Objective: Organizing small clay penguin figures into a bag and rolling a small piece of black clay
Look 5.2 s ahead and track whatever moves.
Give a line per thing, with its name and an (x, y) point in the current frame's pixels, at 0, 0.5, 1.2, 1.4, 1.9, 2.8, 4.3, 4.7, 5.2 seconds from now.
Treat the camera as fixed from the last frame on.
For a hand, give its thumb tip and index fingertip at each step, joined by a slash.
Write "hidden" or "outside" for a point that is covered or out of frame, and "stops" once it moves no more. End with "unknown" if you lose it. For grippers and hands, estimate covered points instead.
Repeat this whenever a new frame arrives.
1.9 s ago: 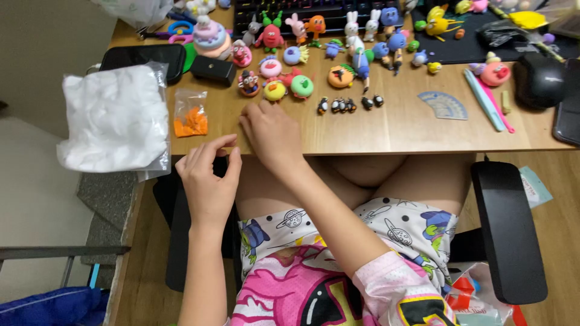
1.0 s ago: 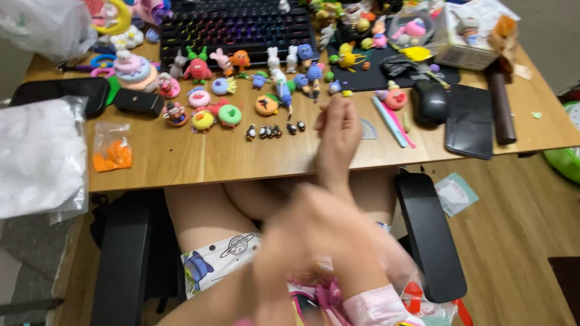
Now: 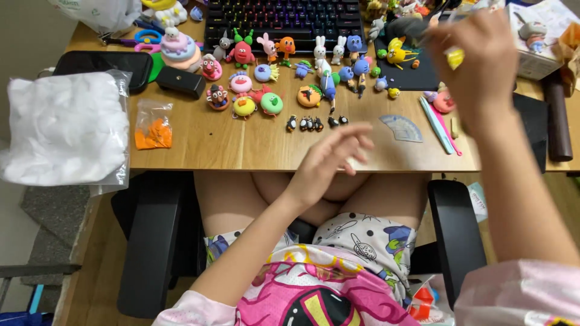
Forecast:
small clear bag of black clay: (419, 29) (327, 160) (351, 171) (344, 181) (345, 180) (331, 188) (288, 150) (274, 139) (302, 148)
left hand: (354, 144)/(368, 129) (322, 165)/(325, 158) (351, 193)/(342, 187) (342, 187)/(340, 183) (339, 189)/(335, 171) (337, 189)/(333, 171) (289, 149)/(297, 148) (301, 140)/(278, 131) (321, 141)/(295, 134)
right hand: (425, 39)/(431, 39) (367, 163)/(373, 149) (342, 201)/(347, 196) (346, 197)/(342, 194) (359, 182)/(357, 187) (333, 204)/(341, 177) (312, 195)/(312, 164) (313, 137)/(315, 125) (317, 136)/(318, 125)

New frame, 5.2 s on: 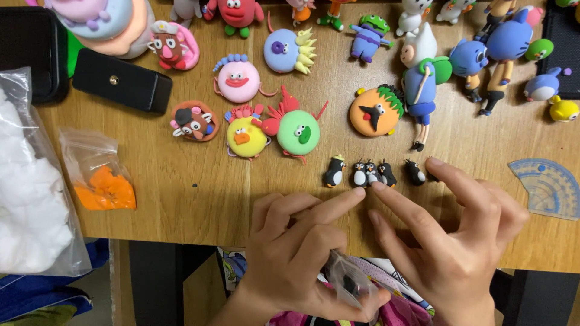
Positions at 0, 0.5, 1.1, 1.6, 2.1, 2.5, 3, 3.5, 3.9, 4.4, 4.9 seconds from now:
small clear bag of black clay: (349, 281) (353, 275) (354, 275) (350, 282) (350, 285) (353, 286) (358, 275) (364, 280) (366, 279) (362, 279) (343, 254)
small black clay penguin: (372, 174) (370, 174) (371, 175) (379, 172) (379, 172) (379, 172) (381, 177) (379, 179) (384, 173) stops
small black clay penguin: (386, 173) (386, 173) (386, 173) (383, 173) (396, 171) (398, 172) (400, 168) stops
left hand: (391, 290)/(337, 244) (396, 281)/(344, 234) (394, 283)/(340, 236) (390, 294)/(334, 247) (390, 292)/(333, 251) (391, 297)/(337, 245) (399, 289)/(340, 241) (399, 285)/(346, 247) (403, 294)/(347, 245) (400, 294)/(349, 243) (387, 258)/(331, 223)
right hand: (375, 202)/(380, 185) (376, 200)/(378, 184) (377, 201)/(383, 183) (382, 182)/(393, 172) (396, 174)/(411, 169) (384, 174)/(400, 167) (381, 176)/(394, 170) (379, 184)/(395, 175) (380, 177)/(398, 171) (367, 181)/(380, 172) (362, 177)/(380, 177)

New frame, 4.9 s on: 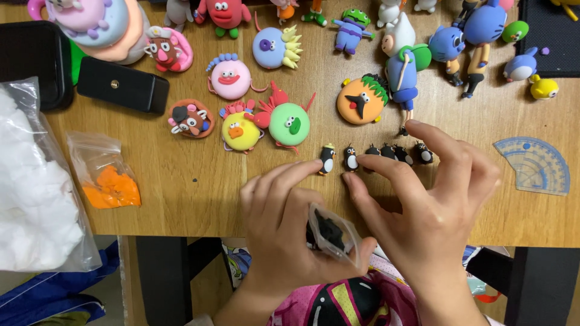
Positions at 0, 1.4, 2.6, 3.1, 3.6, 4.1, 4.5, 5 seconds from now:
small clear bag of black clay: (332, 235) (322, 233) (331, 247) (318, 246) (316, 244) (316, 242) (314, 244) (311, 247)
small black clay penguin: (372, 154) (372, 154) (372, 154) (370, 159) (359, 157) stops
small black clay penguin: (388, 153) (388, 153) (388, 153) (388, 153) (387, 158) (377, 157) stops
left hand: (373, 238)/(319, 207) (368, 237)/(315, 211) (354, 202)/(324, 224) (351, 201)/(317, 224) (349, 203)/(314, 221) stops
right hand: (349, 164)/(367, 163) (340, 179)/(340, 169) (395, 175)/(410, 161) (374, 166)/(381, 158) (382, 165)/(402, 152) (380, 164)/(398, 154) (404, 156)/(416, 157) (423, 162)/(443, 155)

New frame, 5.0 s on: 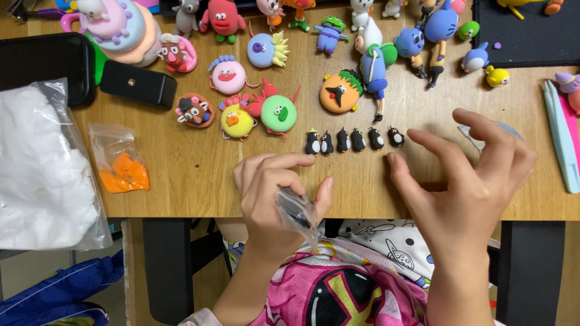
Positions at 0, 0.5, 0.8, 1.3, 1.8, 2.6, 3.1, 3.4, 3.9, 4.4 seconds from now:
small clear bag of black clay: (297, 216) (300, 214) (301, 212) (349, 270) (364, 325) (361, 308) (369, 295) (376, 291) (363, 250) (289, 203)
left hand: (328, 175)/(298, 191) (333, 175)/(301, 188) (334, 176)/(304, 190) (371, 266)/(355, 239) outside/(386, 313) outside/(357, 282) (348, 294)/(333, 241) (355, 298)/(348, 258) (390, 271)/(381, 237) (294, 217)/(279, 177)
right hand: (398, 145)/(412, 136) (396, 138)/(407, 136) (402, 144)/(414, 137) (363, 270)/(363, 253) (392, 312)/(384, 311) (399, 322)/(398, 317) (412, 322)/(407, 315) (422, 299)/(413, 282) (398, 243)/(398, 243) (402, 160)/(401, 151)

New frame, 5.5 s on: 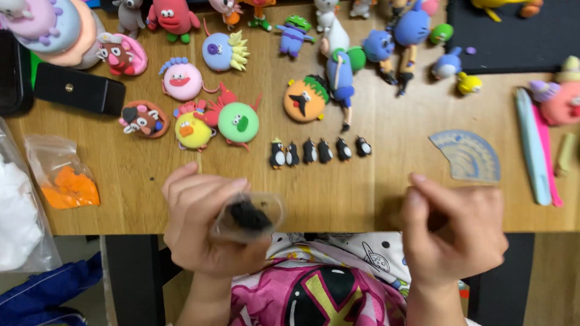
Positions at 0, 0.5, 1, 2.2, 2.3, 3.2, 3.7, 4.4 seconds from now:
small clear bag of black clay: (247, 217) (276, 279) outside outside outside outside outside outside
pink plastic sculpting tool: (547, 154) (547, 154) (547, 158) (542, 198) (550, 224) (545, 242) outside outside
left hand: (251, 215)/(242, 187) (276, 321)/(276, 243) outside outside outside outside outside outside
right hand: (422, 178)/(419, 176) (548, 198)/(558, 189) (555, 184)/(562, 175) (565, 243)/(567, 242) outside (463, 246)/(478, 243) outside outside

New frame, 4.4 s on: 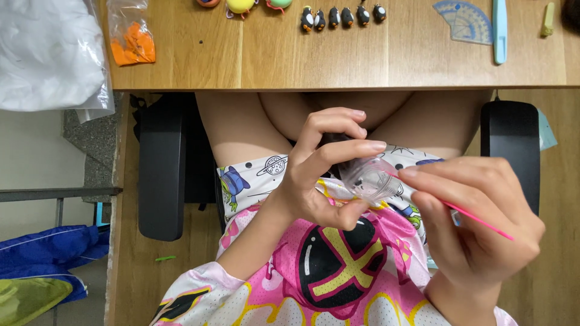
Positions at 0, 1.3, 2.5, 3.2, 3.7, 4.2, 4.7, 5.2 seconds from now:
small clear bag of black clay: (364, 172) (370, 152) (363, 144) (348, 132) (346, 135) (357, 157) (363, 160) (365, 157)
pink plastic sculpting tool: (449, 205) (421, 155) (421, 165) (382, 148) (417, 167) (413, 187) (422, 193) (417, 189)
left hand: (368, 193)/(376, 147) (357, 160)/(382, 126) (347, 151)/(367, 114) (338, 137)/(344, 110) (331, 137)/(338, 112) (344, 151)/(362, 133) (346, 153)/(366, 137) (347, 149)/(368, 135)
right hand: (422, 191)/(410, 176) (419, 151)/(414, 165) (413, 153)/(407, 169) (395, 146)/(391, 161) (417, 159)/(409, 175) (404, 166)/(402, 182) (412, 171)/(415, 192) (406, 167)/(407, 184)

